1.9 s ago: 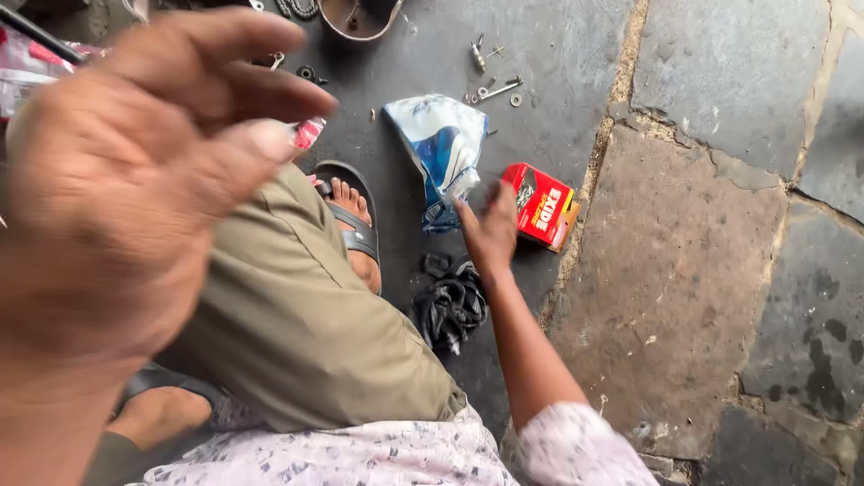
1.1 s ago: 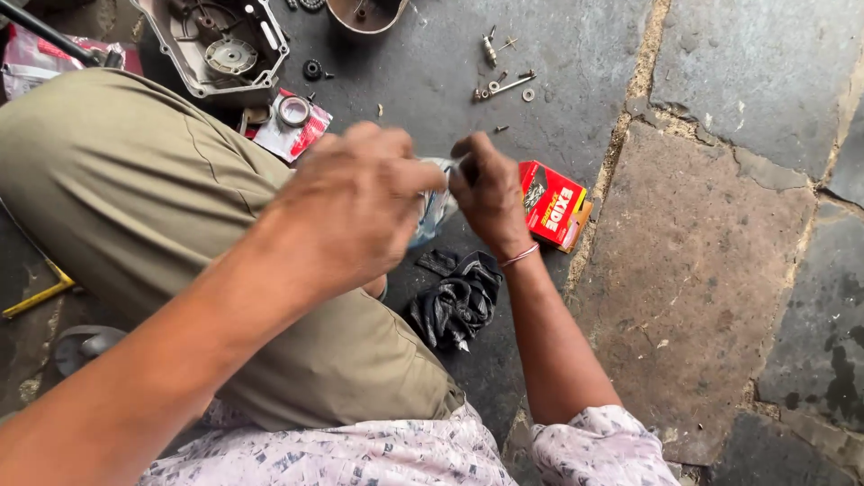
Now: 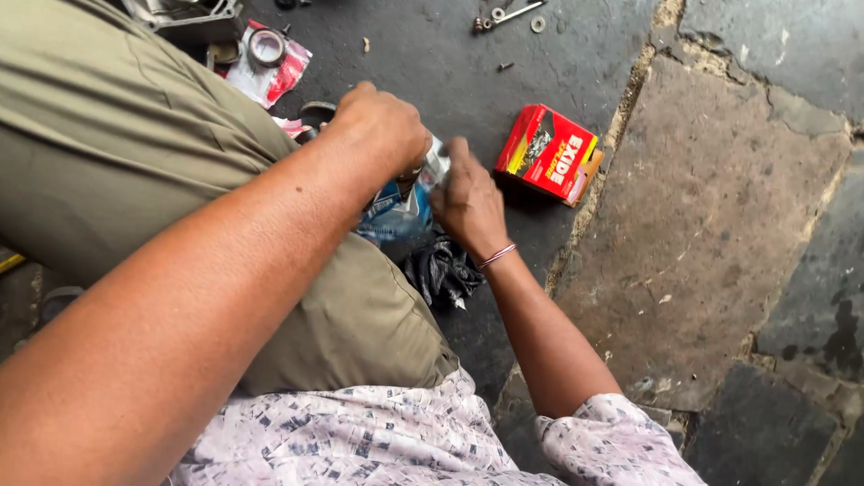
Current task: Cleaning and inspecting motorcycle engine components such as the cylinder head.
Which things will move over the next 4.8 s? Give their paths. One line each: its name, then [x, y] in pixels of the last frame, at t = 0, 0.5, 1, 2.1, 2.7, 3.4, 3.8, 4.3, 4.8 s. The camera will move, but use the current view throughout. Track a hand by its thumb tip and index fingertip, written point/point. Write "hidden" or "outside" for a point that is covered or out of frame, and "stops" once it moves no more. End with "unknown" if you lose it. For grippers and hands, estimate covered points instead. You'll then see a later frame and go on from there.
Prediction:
blue and white plastic bag: [405, 203] [443, 146] [442, 144] [436, 167] [402, 198] [368, 330] stops
square finned cylinder head cover: hidden hidden hidden hidden [445, 219] [80, 455] outside outside outside
left hand: [404, 164]/[403, 158] [400, 147]/[396, 153] [382, 157]/[378, 159] [413, 156]/[402, 162] [383, 142]/[391, 130] outside/[70, 333] outside outside outside
right hand: [443, 181]/[450, 152] [461, 186]/[458, 170] [438, 183]/[438, 166] [394, 164]/[391, 154] [434, 261]/[486, 219] [467, 246]/[478, 230] unknown

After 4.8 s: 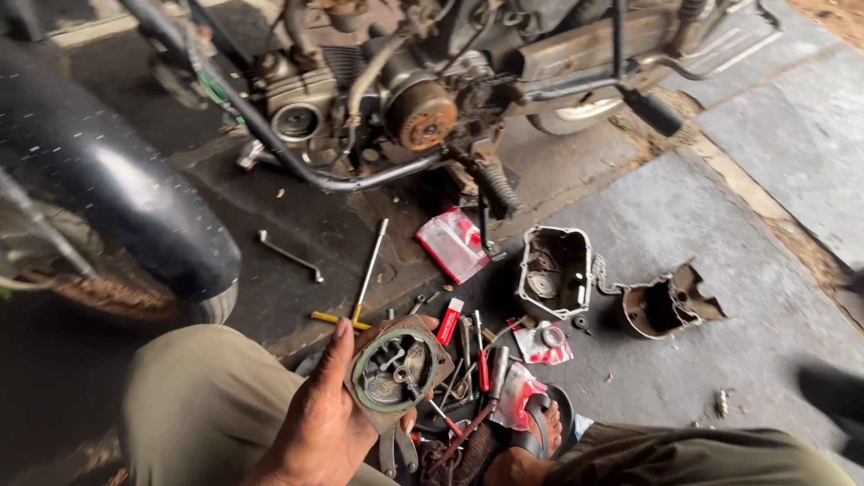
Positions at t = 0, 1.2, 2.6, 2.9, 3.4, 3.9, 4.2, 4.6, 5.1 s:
square finned cylinder head cover: [397, 370] [289, 387] [312, 364] [315, 360] [313, 349] [298, 367] [303, 371] [314, 374] [322, 384]
black cloth rag: hidden [478, 331] [378, 407] [350, 400] [409, 392] [439, 387] [389, 371] [425, 378] [425, 355]
left hand: [340, 323]/[422, 330] [218, 340]/[309, 363] [257, 329]/[324, 321] [266, 325]/[334, 325] [260, 311]/[331, 319] [227, 316]/[322, 320] [220, 319]/[324, 328] [260, 312]/[338, 339] [278, 306]/[340, 343]
right hand: [694, 458]/[672, 433] [463, 352]/[452, 338] [348, 441]/[342, 400] [318, 445]/[289, 408] [336, 431]/[311, 396] [405, 383]/[394, 358] [356, 452]/[323, 429] [402, 366]/[389, 340] [406, 368]/[391, 339]

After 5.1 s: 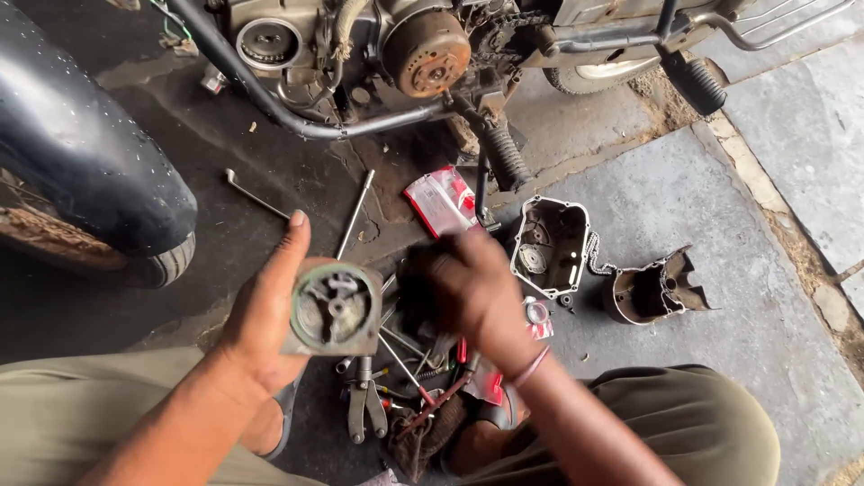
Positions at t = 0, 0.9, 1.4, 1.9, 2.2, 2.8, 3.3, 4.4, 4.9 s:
square finned cylinder head cover: [332, 308] [340, 331] [342, 321] [358, 311] [354, 338] [341, 336] [329, 324] [321, 325] [328, 298]
black cloth rag: [429, 294] [450, 271] [475, 263] [477, 281] [445, 283] [406, 297] [394, 307] [423, 380] [421, 313]
left hand: [294, 217]/[354, 268] [315, 236]/[358, 289] [317, 234]/[365, 296] [338, 266]/[372, 288] [337, 259]/[376, 306] [325, 260]/[364, 296] [302, 246]/[353, 272] [274, 243]/[347, 269] [286, 245]/[352, 256]
right hand: [422, 305]/[413, 273] [435, 282]/[427, 252] [486, 256]/[497, 239] [498, 265]/[511, 250] [448, 300]/[440, 264] [420, 326]/[393, 305] [395, 323]/[382, 282] [402, 333]/[402, 322] [428, 311]/[437, 268]

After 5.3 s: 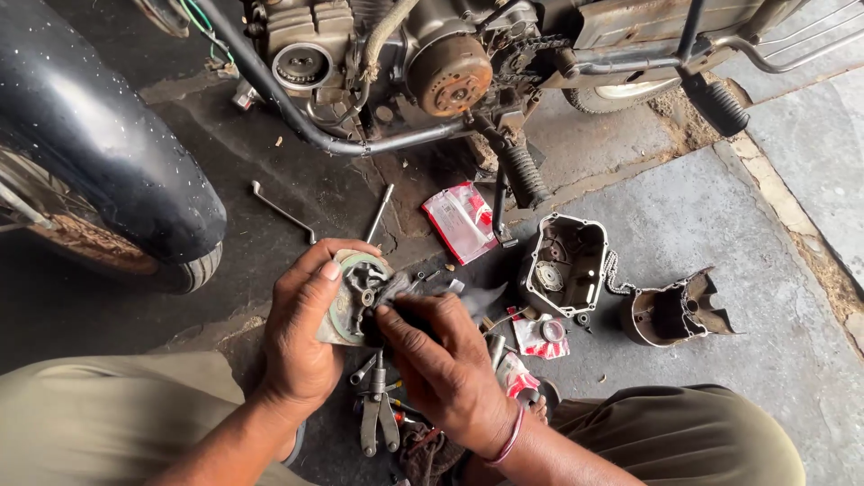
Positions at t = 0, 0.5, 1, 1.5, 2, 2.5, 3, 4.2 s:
square finned cylinder head cover: [354, 297] [341, 295] [367, 312] [371, 317] [374, 319] [380, 316] [353, 289] [382, 274]
black cloth rag: [425, 300] [446, 378] [405, 380] [401, 376] [387, 386] [395, 394] [412, 413] [437, 310]
left hand: [326, 266]/[372, 256] [305, 274]/[350, 250] [347, 303]/[383, 273] [363, 305]/[394, 280] [363, 315]/[384, 277] [370, 331]/[382, 275] [304, 261]/[358, 245] [345, 248]/[382, 276]
right hand: [391, 347]/[377, 310] [405, 377]/[411, 360] [381, 355]/[376, 332] [374, 356]/[381, 345] [383, 352]/[386, 338] [385, 357]/[390, 348] [391, 369]/[403, 367] [461, 283]/[456, 276]

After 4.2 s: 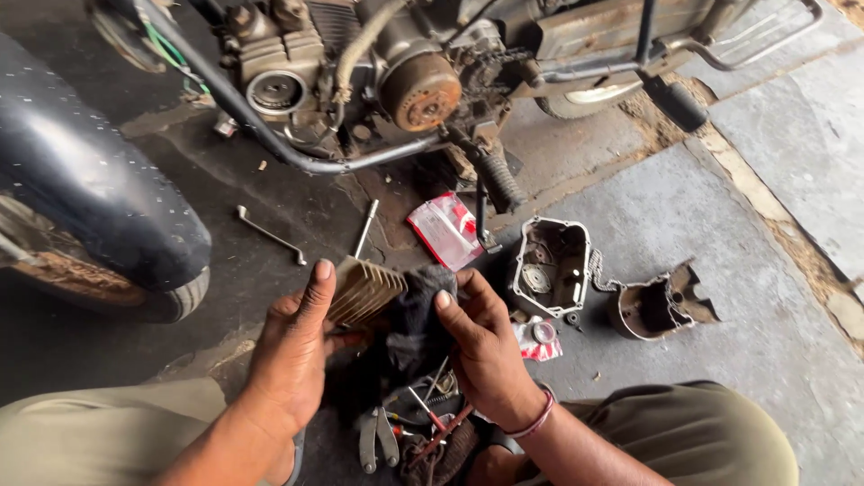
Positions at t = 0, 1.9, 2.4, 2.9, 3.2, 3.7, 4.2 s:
square finned cylinder head cover: [362, 292] hidden hidden hidden [121, 267] [128, 325] [139, 339]
black cloth rag: [416, 324] [521, 300] [464, 324] [522, 389] stops
red-handled flat screwdriver: [459, 343] [459, 343] [459, 343] [397, 293] [332, 276] [219, 321] [216, 326]
right hand: [441, 294]/[436, 287] [581, 283]/[576, 264] [506, 352]/[498, 354] [460, 317]/[472, 306] [444, 316]/[450, 302] [287, 345]/[268, 305] [263, 356]/[233, 312]

